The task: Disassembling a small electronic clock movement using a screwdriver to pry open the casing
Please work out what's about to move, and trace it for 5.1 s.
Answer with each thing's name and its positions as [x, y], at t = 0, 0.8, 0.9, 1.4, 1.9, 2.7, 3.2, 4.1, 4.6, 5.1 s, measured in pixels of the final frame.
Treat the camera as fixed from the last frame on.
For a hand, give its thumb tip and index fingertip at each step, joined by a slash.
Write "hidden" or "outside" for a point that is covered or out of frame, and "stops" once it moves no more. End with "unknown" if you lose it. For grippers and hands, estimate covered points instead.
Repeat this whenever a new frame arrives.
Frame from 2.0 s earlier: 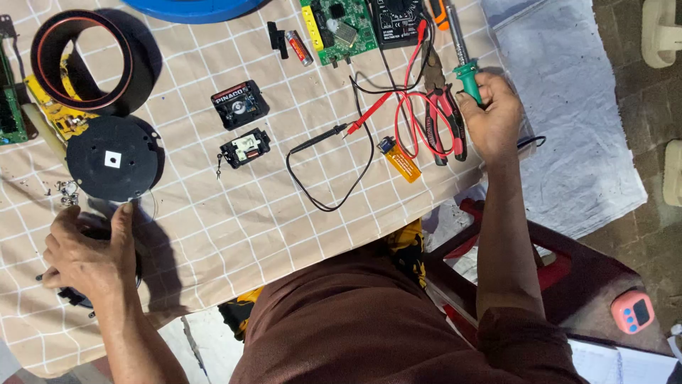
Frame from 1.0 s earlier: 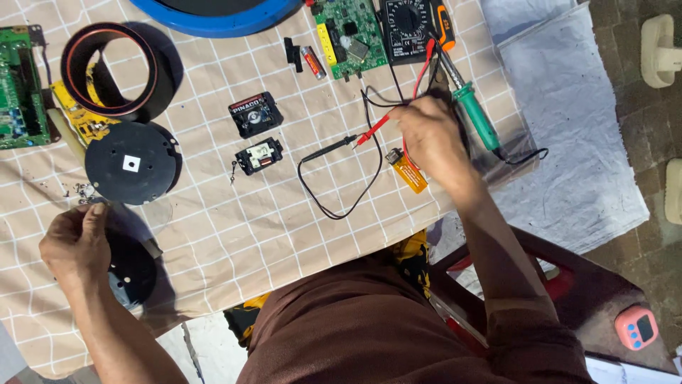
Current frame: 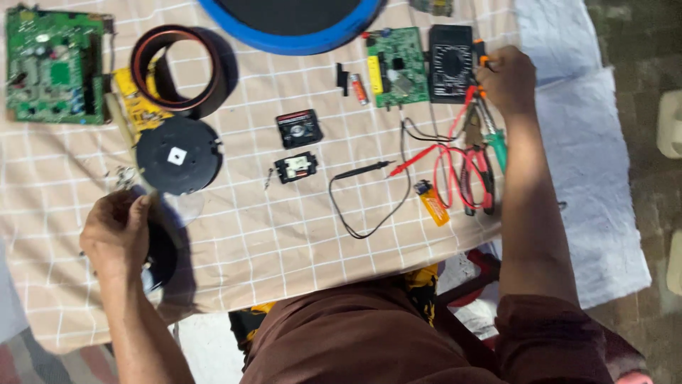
orange and black screwdriver: [481, 55] [381, 224] [383, 226] [412, 211] [433, 115] [400, 77] [380, 82] [354, 86] [308, 91] [294, 97]
black clock movement with Pinaco battery: [299, 128] [299, 128] [299, 128] [299, 128] [299, 128] [295, 120] [283, 121] [281, 125] stops
black multimeter test lead: [361, 171] [361, 171] [361, 171] [358, 170] [386, 166] stops
left hand: [143, 198]/[129, 195] [333, 257]/[327, 215] [334, 261]/[324, 232] [346, 225]/[336, 204] [302, 167]/[272, 163] [299, 147]/[279, 95] [291, 145]/[263, 98] [292, 148]/[255, 96] stops
right hand: [478, 69]/[491, 65] [402, 226]/[415, 201] [407, 229]/[423, 203] [402, 206]/[402, 195] [435, 106]/[462, 76] [418, 102]/[424, 75] [411, 75]/[413, 75] [361, 92]/[364, 79] [305, 97]/[313, 89] [293, 107]/[300, 94]

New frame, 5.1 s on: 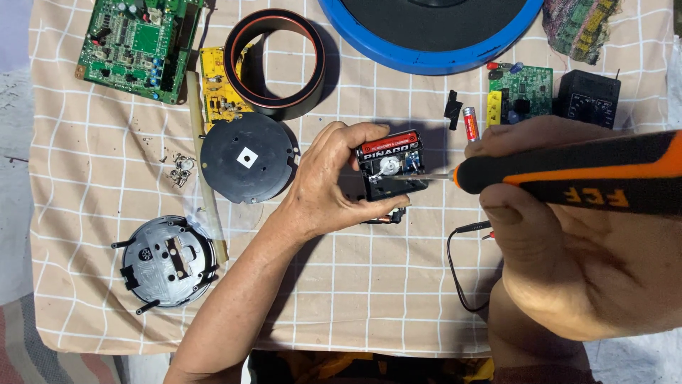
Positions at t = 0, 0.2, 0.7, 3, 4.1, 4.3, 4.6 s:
orange and black screwdriver: [538, 173] [537, 176] [540, 193] [526, 224] [518, 226] [523, 219] [514, 216]
left hand: [407, 203]/[383, 132] [409, 205]/[383, 134] [410, 210]/[388, 141] [413, 208]/[393, 143] stops
right hand: [499, 176]/[502, 155] [498, 187]/[497, 161] [498, 203]/[497, 171] [611, 276]/[556, 146] [541, 271]/[604, 183] [520, 272]/[632, 202] [507, 280]/[548, 170]

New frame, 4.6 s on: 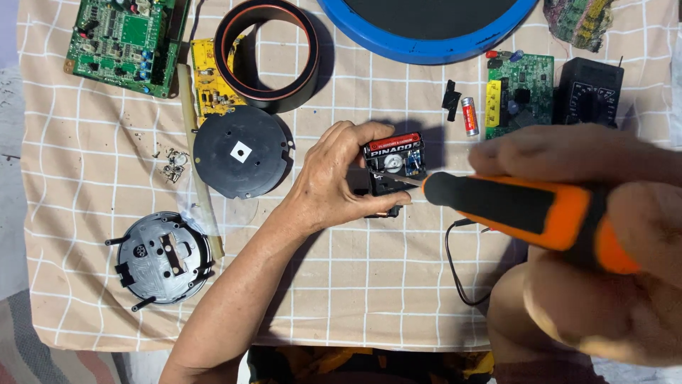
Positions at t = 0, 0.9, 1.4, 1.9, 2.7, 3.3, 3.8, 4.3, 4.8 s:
orange and black screwdriver: [511, 208] [495, 193] [484, 193] [496, 196] [506, 201] [496, 175] [500, 177] [498, 186] [507, 190]
right hand: [504, 274]/[547, 160] [548, 186]/[485, 121] [494, 232]/[547, 156] [459, 249]/[521, 151] [457, 259]/[589, 170] [501, 208]/[473, 125] [501, 220]/[581, 136] [498, 234]/[577, 142] [445, 224]/[567, 156]

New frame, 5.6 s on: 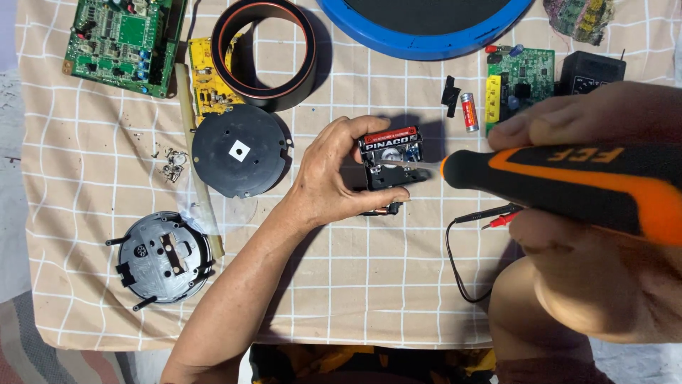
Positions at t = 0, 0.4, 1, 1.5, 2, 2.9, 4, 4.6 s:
orange and black screwdriver: [549, 183] [538, 180] [517, 177] [503, 180] [494, 166] [502, 165] [499, 150] [494, 159]
right hand: [458, 211]/[549, 174] [466, 191]/[554, 130] [465, 203]/[558, 108] [487, 218]/[544, 126] [556, 199]/[577, 146] [485, 195]/[521, 157] [489, 188]/[562, 120] [498, 201]/[600, 114]

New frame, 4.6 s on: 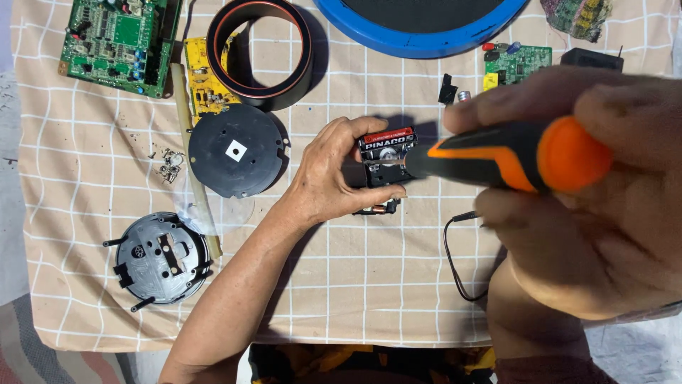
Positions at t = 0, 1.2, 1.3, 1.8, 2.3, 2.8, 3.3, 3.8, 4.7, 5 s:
orange and black screwdriver: [490, 157] [492, 162] [487, 163] [491, 158] [497, 148] [498, 150] [491, 152] [484, 145] [471, 155] [496, 134]
right hand: [494, 198]/[595, 110] [463, 189]/[540, 134] [464, 197]/[547, 129] [475, 195]/[515, 112] [465, 184]/[537, 88] [484, 174]/[547, 59] [456, 176]/[552, 68] [482, 180]/[573, 68] [469, 193]/[520, 89] [446, 171]/[612, 9]

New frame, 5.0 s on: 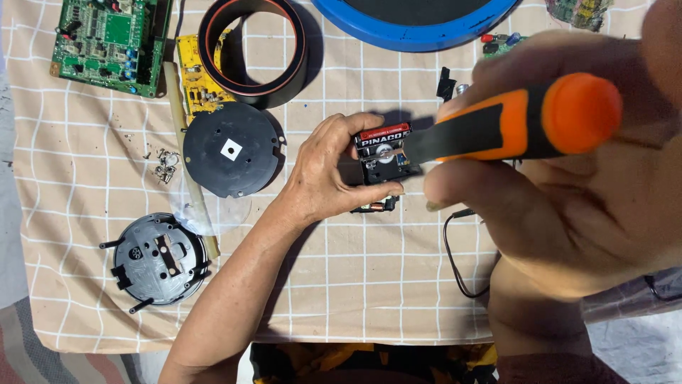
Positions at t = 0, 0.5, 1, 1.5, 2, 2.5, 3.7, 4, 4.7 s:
orange and black screwdriver: [492, 128] [489, 124] [566, 117] [556, 99] [546, 96] [548, 109] [550, 121] [541, 112] [524, 117]
right hand: [441, 167]/outside [586, 174]/[595, 72] [661, 133]/[636, 71] [564, 97]/[614, 63] [559, 115]/[601, 108] [562, 126]/[587, 135] [616, 161]/[616, 163] [598, 151]/[607, 165] [595, 124]/[539, 76]

